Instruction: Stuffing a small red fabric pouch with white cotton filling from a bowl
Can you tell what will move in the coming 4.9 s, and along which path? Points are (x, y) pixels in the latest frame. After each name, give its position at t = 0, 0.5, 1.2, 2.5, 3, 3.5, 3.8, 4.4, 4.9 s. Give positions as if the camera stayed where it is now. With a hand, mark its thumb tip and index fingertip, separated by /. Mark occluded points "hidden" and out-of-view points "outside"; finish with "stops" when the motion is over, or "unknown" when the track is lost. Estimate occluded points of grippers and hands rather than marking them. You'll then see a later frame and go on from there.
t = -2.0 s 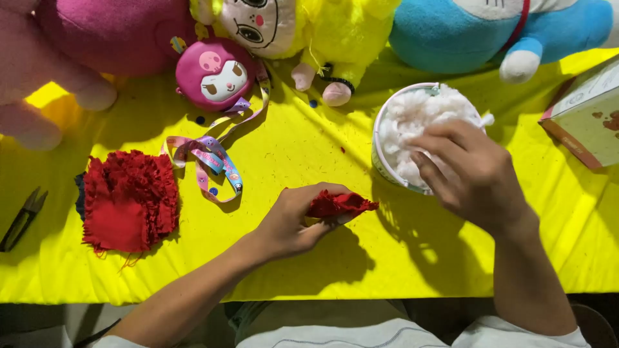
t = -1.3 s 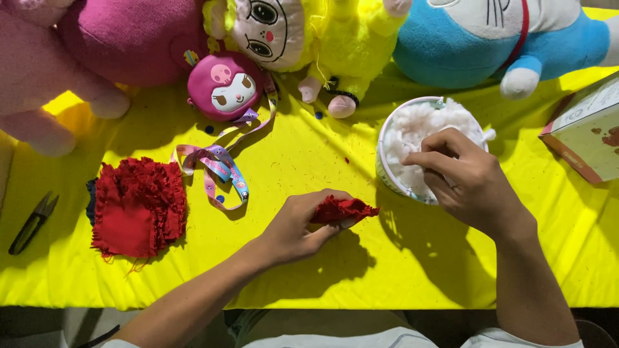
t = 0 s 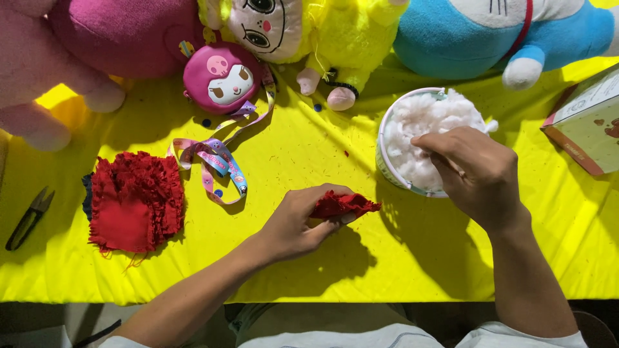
small red fabric pouch: (343, 205) (343, 205) (343, 205) (341, 218) (337, 224) (346, 227) (347, 230) (345, 215) (340, 214)
left hand: (347, 221)/(354, 199) (345, 223)/(354, 199) (350, 220)/(353, 197) (349, 228)/(352, 207) (348, 242)/(351, 214) (350, 243)/(352, 221) (346, 242)/(351, 222) (352, 226)/(332, 226) (350, 227)/(358, 201)
right hand: (423, 149)/(419, 144) (432, 136)/(453, 148) (410, 170)/(414, 161) (345, 245)/(347, 220) (355, 252)/(350, 235) (423, 176)/(410, 168) (411, 170)/(407, 154) (425, 164)/(425, 158) (364, 211)/(356, 211)

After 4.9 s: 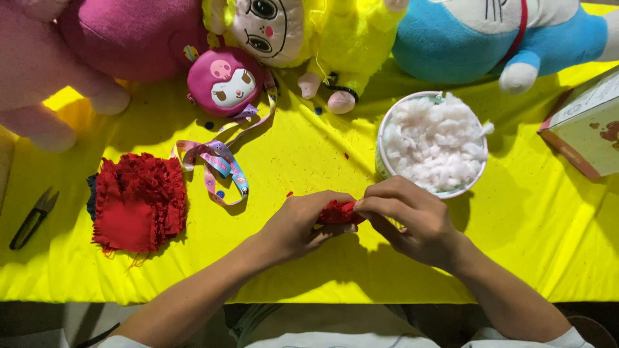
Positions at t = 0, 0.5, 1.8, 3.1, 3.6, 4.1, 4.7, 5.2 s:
right hand: (363, 209)/(355, 209) (360, 212)/(352, 211) (356, 225)/(350, 216) (344, 235)/(350, 216) (353, 221)/(358, 204) (362, 230)/(359, 215) (357, 239)/(358, 223) (344, 246)/(353, 224)

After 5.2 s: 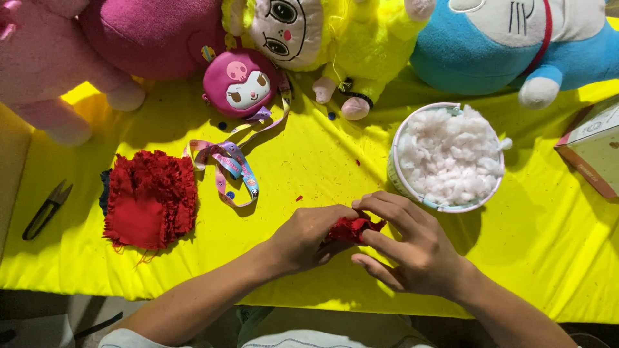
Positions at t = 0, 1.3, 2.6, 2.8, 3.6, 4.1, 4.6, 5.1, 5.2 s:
left hand: (358, 243)/(360, 220) (353, 238)/(358, 210) (357, 254)/(360, 221) (359, 254)/(361, 224) (359, 256)/(361, 222) (360, 249)/(361, 219) (363, 257)/(367, 225) (358, 241)/(357, 214) (357, 239)/(357, 214)
right hand: (353, 257)/(363, 235) (362, 246)/(360, 222) (361, 249)/(366, 231) (365, 251)/(367, 232) (361, 247)/(364, 233) (365, 245)/(370, 231) (370, 251)/(376, 238) (419, 184)/(422, 174) (422, 181)/(423, 173)

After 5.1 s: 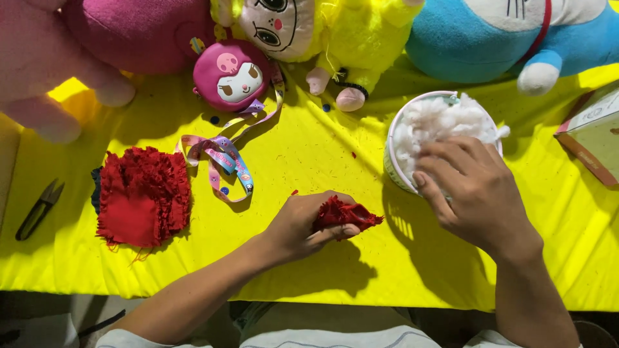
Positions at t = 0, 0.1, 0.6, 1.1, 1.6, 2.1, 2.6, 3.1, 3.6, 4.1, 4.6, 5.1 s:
right hand: (416, 175)/(418, 165) (419, 172)/(419, 164) (411, 177)/(415, 160) (433, 157)/(426, 152) (440, 156)/(442, 139) (446, 155)/(447, 153) (435, 151)/(438, 141) (438, 162)/(448, 157) (418, 178)/(438, 130) (442, 145)/(445, 127) (438, 146)/(444, 135) (456, 151)/(455, 148)

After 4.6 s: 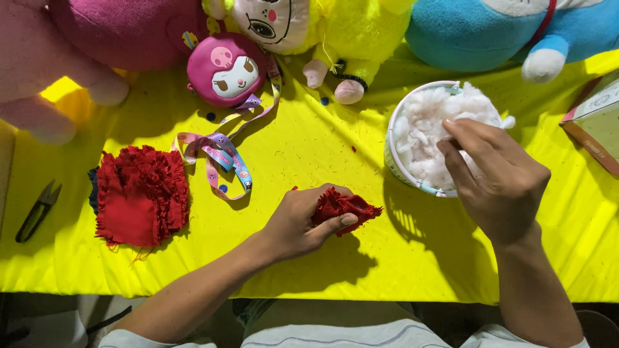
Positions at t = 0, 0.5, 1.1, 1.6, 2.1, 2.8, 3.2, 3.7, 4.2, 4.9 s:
small red fabric pouch: (345, 208) (346, 206) (349, 214) (350, 214) (350, 223) (354, 233) (354, 231) (349, 229) (350, 214) (348, 203)
left hand: (352, 221)/(353, 201) (356, 223)/(354, 198) (355, 226)/(362, 200) (352, 227)/(359, 201) (357, 235)/(355, 223) (364, 250)/(373, 236) (364, 246)/(374, 227) (358, 239)/(368, 217) (347, 229)/(358, 204) (353, 219)/(359, 202)
right hand: (441, 139)/(447, 127) (460, 143)/(458, 140) (384, 223)/(368, 208) (379, 228)/(371, 215) (372, 245)/(365, 227) (378, 245)/(375, 238) (383, 249)/(375, 237) (383, 259)/(368, 241) (427, 186)/(426, 159) (437, 154)/(441, 152)

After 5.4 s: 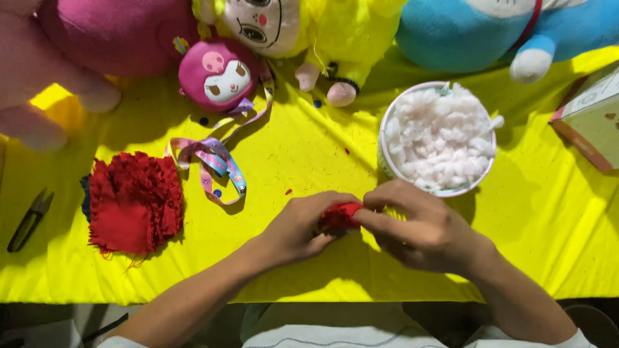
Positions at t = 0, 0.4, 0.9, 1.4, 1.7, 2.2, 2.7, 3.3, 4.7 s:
small red fabric pouch: (340, 217) (340, 222) (345, 223) (344, 225) (341, 224) (339, 220) (346, 223) (352, 224) (349, 217)
left hand: (348, 229)/(359, 200) (347, 235)/(358, 210) (343, 238)/(361, 216) (348, 238)/(361, 218) (350, 240)/(360, 218) (348, 235)/(357, 210) (349, 232)/(359, 212) (343, 230)/(359, 213) (354, 230)/(364, 207)
right hand: (372, 221)/(355, 219) (363, 242)/(361, 221) (376, 234)/(357, 223) (369, 243)/(361, 233) (368, 234)/(364, 228) (357, 240)/(358, 220) (370, 232)/(370, 222) (371, 237)/(371, 228) (370, 235)/(366, 217)

